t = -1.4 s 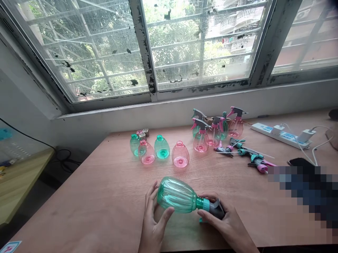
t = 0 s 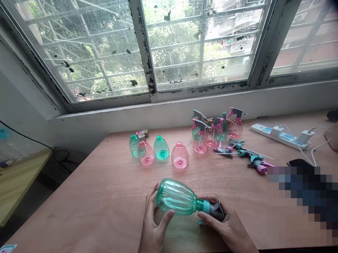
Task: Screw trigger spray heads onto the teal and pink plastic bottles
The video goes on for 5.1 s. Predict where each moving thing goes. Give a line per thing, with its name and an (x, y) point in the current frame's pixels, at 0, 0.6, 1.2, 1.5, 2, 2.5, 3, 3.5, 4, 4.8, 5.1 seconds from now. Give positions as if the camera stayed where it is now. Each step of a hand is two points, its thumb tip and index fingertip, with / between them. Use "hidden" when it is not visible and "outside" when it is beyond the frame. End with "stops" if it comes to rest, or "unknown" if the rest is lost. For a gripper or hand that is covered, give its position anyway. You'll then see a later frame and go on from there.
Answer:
left hand: (171, 207)/(160, 187) (174, 207)/(164, 188) (175, 211)/(161, 187) (173, 208)/(162, 187) (177, 213)/(161, 187) (176, 215)/(162, 191) (175, 213)/(160, 189) (173, 214)/(159, 188) (173, 211)/(160, 191) (177, 212)/(162, 191) (175, 211)/(161, 189)
right hand: (200, 211)/(198, 201) (201, 208)/(198, 200) (200, 210)/(197, 200) (201, 209)/(198, 202) (200, 209)/(197, 204) (202, 210)/(199, 202) (201, 211)/(198, 202) (200, 214)/(197, 204) (199, 215)/(197, 205) stops

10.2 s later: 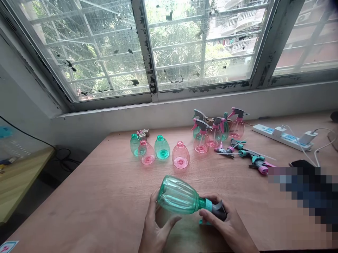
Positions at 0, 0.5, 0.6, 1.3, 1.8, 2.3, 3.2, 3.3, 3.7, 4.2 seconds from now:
teal plastic bottle: (178, 195) (177, 195) (177, 196) (178, 196) (177, 198) (178, 201) stops
grey and teal spray head: (218, 210) (216, 210) (215, 211) (216, 212) (215, 214) (217, 215) (216, 217) (217, 216) (215, 213) (216, 213)
left hand: (176, 210)/(162, 188) (176, 211)/(162, 190) (174, 209)/(161, 189) (175, 209)/(160, 189) (177, 214)/(162, 190) (177, 215)/(164, 192) (178, 218)/(167, 194) (176, 217)/(167, 194) (175, 214)/(168, 194) (171, 209)/(167, 197)
right hand: (201, 210)/(198, 203) (200, 211)/(198, 203) (199, 212)/(197, 204) (200, 212)/(197, 207) (200, 214)/(197, 210) (202, 213)/(201, 213) (201, 215)/(201, 215) (201, 215)/(201, 213) stops

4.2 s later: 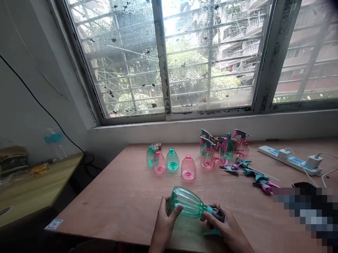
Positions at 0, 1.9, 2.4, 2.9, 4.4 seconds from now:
teal plastic bottle: (187, 202) (200, 219) (216, 203) (223, 175) (209, 165)
grey and teal spray head: (218, 215) (233, 240) (255, 197) (229, 158) (212, 150)
left hand: (180, 205)/(177, 198) (187, 227)/(186, 206) (196, 201)/(196, 190) (211, 207)/(204, 195) (192, 177)/(175, 164)
right hand: (204, 213)/(204, 215) (227, 215)/(215, 231) (219, 210)/(219, 195) (219, 176)/(227, 164) (251, 187)/(259, 180)

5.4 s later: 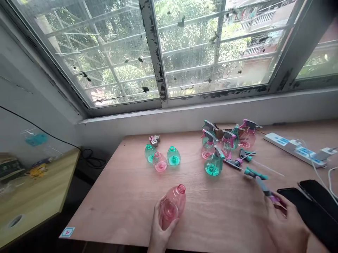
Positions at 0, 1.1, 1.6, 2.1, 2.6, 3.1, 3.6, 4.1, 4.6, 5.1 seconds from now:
pink plastic bottle: (173, 204) (183, 217) (180, 214) (183, 214) (186, 214) (191, 214) (193, 213) (191, 214) (193, 213) (194, 211)
grey and pink spray head: (270, 195) (230, 197) (234, 201) (231, 204) (219, 214) (227, 219) (229, 220) (226, 223) (229, 222) (229, 221)
left hand: (174, 215)/(163, 198) (172, 207)/(175, 195) (167, 205)/(169, 194) unknown
right hand: (266, 199)/(273, 191) (233, 200)/(231, 196) (234, 200)/(238, 190) (226, 204)/(229, 191) (211, 213)/(209, 204) (211, 214)/(212, 212) (211, 215)/(212, 214) (210, 217)/(210, 212) (210, 217)/(211, 210) (211, 214)/(212, 212)

